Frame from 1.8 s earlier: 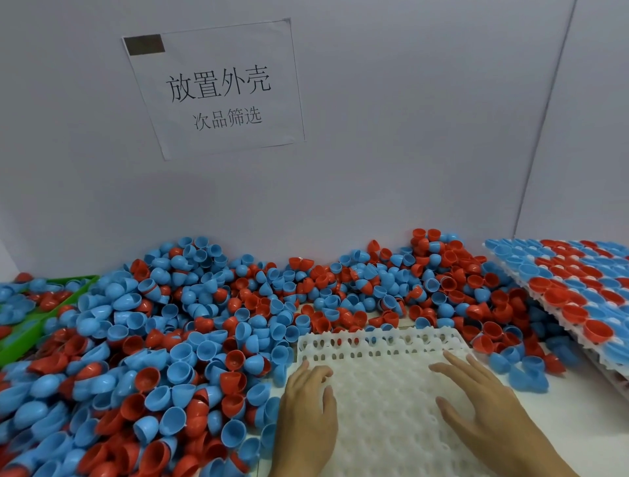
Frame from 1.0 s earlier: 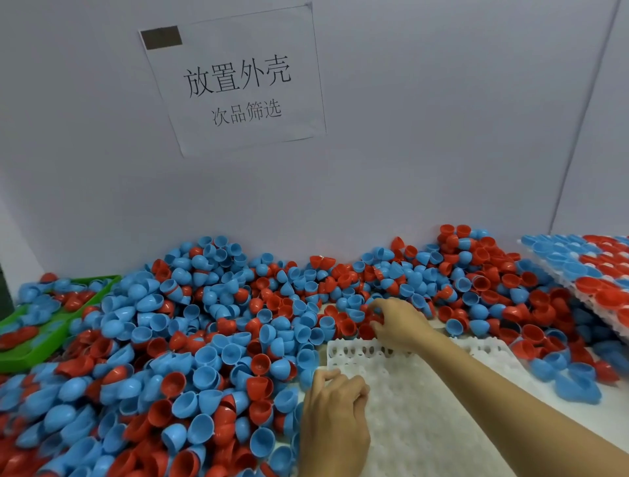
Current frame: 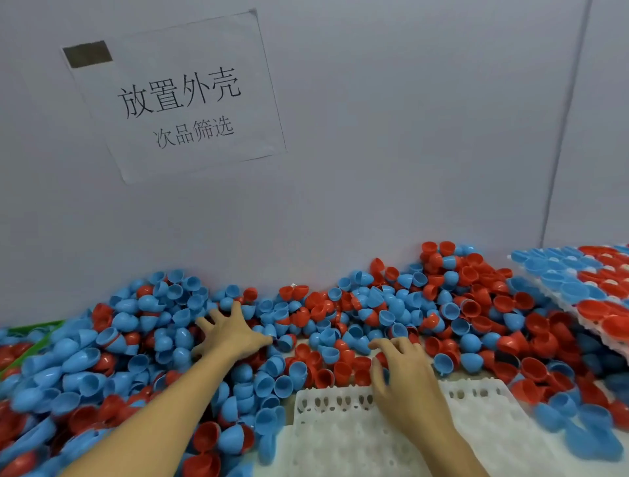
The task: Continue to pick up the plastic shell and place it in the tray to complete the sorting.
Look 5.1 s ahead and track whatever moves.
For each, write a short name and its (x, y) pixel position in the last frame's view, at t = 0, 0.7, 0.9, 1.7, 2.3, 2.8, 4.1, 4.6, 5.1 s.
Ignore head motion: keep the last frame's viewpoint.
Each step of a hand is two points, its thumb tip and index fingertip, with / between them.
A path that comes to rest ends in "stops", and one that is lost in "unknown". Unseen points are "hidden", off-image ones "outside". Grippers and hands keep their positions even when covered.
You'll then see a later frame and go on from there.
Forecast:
handful of blue and red shells: hidden hidden hidden hidden (292, 301) (258, 324) hidden hidden (235, 369)
pair of blue shells: hidden hidden hidden hidden hidden hidden (309, 332) (268, 372) (317, 351)
left hand: (275, 336)/(235, 300) (273, 347)/(247, 312) (263, 335)/(247, 325) (321, 329)/(296, 287) (303, 316)/(292, 297) (260, 302)/(255, 303) unknown
right hand: (371, 354)/(369, 336) (373, 353)/(369, 337) (373, 353)/(370, 336) (372, 353)/(368, 339) (370, 354)/(366, 340) (378, 344)/(371, 327) (315, 336)/(303, 328) (267, 361)/(273, 374) (310, 349)/(307, 356)

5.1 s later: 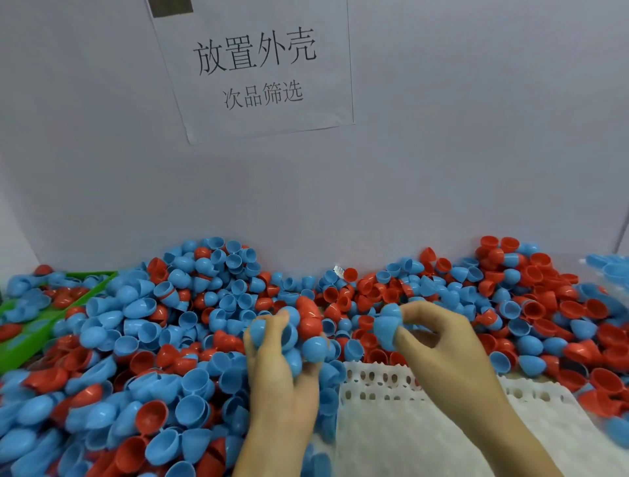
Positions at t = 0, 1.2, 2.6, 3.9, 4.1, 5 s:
white plastic tray: (457, 433) (457, 433) (457, 433) (457, 433) outside outside
handful of blue and red shells: (293, 335) (270, 403) (254, 405) (273, 405) (270, 408) (289, 416)
pair of blue shells: (387, 327) (376, 416) (350, 419) outside outside outside
left hand: (295, 312)/(292, 306) (276, 386)/(266, 358) (264, 387)/(256, 361) (267, 381)/(268, 367) (267, 381)/(263, 368) (291, 388)/(284, 380)
right hand: (378, 324)/(376, 331) (374, 404)/(370, 401) (344, 405)/(341, 397) outside outside outside/(550, 438)

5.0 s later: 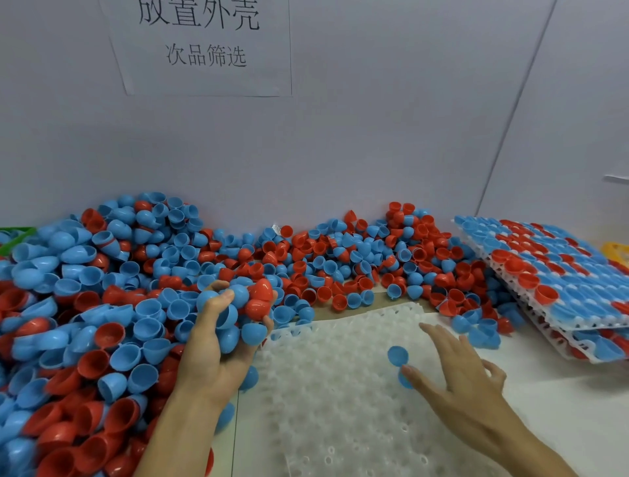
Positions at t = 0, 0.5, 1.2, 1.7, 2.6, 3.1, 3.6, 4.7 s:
white plastic tray: (374, 398) (401, 374) stops
handful of blue and red shells: (239, 312) (236, 314) (239, 312) (231, 311) (259, 322) (260, 329) (262, 343) (256, 350)
pair of blue shells: (401, 366) (414, 374) (416, 334) (307, 320) (302, 328) stops
pair of red shells: hidden hidden hidden hidden (284, 302) (286, 295) (286, 298) (334, 296)
left hand: (240, 293)/(235, 287) (234, 294)/(229, 288) (238, 293)/(235, 288) (232, 292)/(227, 286) (271, 308)/(263, 291) (270, 324)/(267, 300) (276, 335)/(271, 293) (268, 339)/(263, 298)
right hand: (404, 359)/(414, 322) (411, 380)/(404, 369) (409, 339)/(405, 331) (306, 322)/(297, 314) (286, 308)/(286, 295) (291, 300)/(286, 292) (304, 289)/(294, 280) (322, 297)/(326, 276)

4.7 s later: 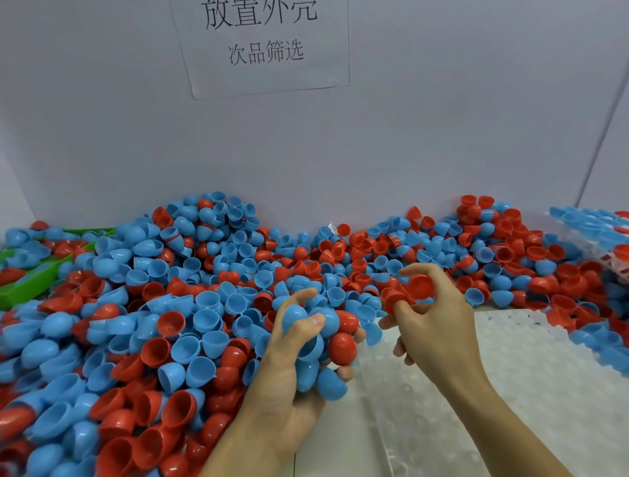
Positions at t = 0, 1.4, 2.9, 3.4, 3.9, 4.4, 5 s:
handful of blue and red shells: (321, 348) (313, 343) (313, 353) (314, 352) (315, 350) (317, 355) (327, 368)
pair of red shells: (408, 293) (396, 323) (391, 331) stops
pair of red shells: hidden hidden (342, 337) (350, 321) (362, 304) (363, 306) (372, 314)
left hand: (336, 334)/(326, 289) (324, 320)/(321, 289) (318, 313)/(327, 308) (315, 305)/(331, 310) (309, 301)/(334, 310) (312, 307)/(330, 316) (343, 332)/(337, 320)
right hand: (393, 295)/(398, 269) (394, 321)/(389, 323) (341, 327)/(335, 323) (358, 303)/(346, 306) (381, 284)/(363, 284) (357, 306)/(363, 291) (377, 314)/(372, 318)

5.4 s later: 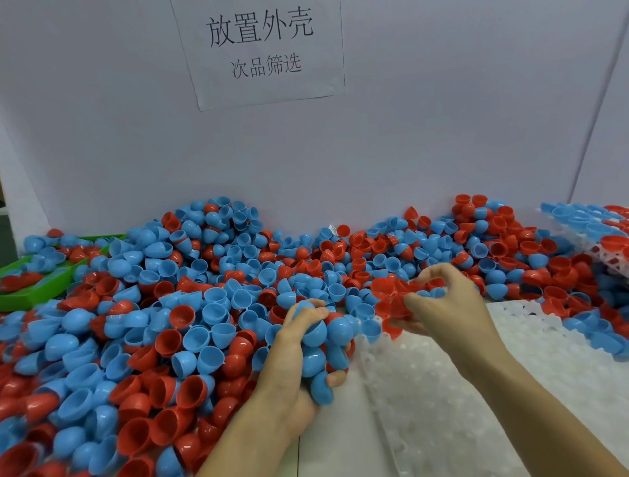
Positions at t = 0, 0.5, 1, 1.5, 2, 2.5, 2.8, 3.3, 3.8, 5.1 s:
pair of red shells: (394, 294) (412, 278) (408, 278) (411, 318) (414, 319) hidden hidden hidden hidden (410, 321)
pair of blue shells: hidden hidden hidden hidden hidden hidden (357, 314) (363, 316) (367, 320) (427, 270)
left hand: (335, 314)/(334, 311) (332, 313)/(332, 310) (331, 312)/(332, 309) (328, 309)/(330, 307) (325, 306)/(328, 304) (326, 308)/(330, 304) (327, 307)/(333, 302) (332, 312)/(333, 307) (341, 320)/(336, 312) (338, 320)/(339, 310)
right hand: (403, 303)/(409, 284) (422, 285)/(417, 268) (402, 278)/(401, 268) (414, 321)/(395, 312) (413, 316)/(397, 305) (375, 296)/(357, 283) (357, 317)/(345, 298) (366, 326)/(352, 306) (355, 304)/(357, 300) (427, 274)/(429, 251)

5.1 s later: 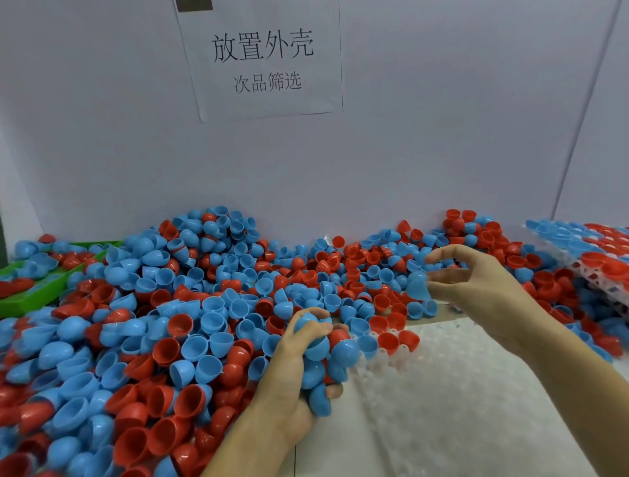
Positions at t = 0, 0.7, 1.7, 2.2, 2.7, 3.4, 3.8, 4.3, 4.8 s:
handful of blue and red shells: (324, 360) (322, 357) hidden hidden hidden (295, 345) (298, 348) (294, 350) (293, 355)
pair of blue shells: (420, 282) (422, 327) (425, 333) stops
single red shell: hidden hidden hidden hidden hidden (306, 325) (309, 327) (306, 328) (310, 301)
right hand: (420, 287)/(422, 264) (428, 336)/(402, 313) unknown

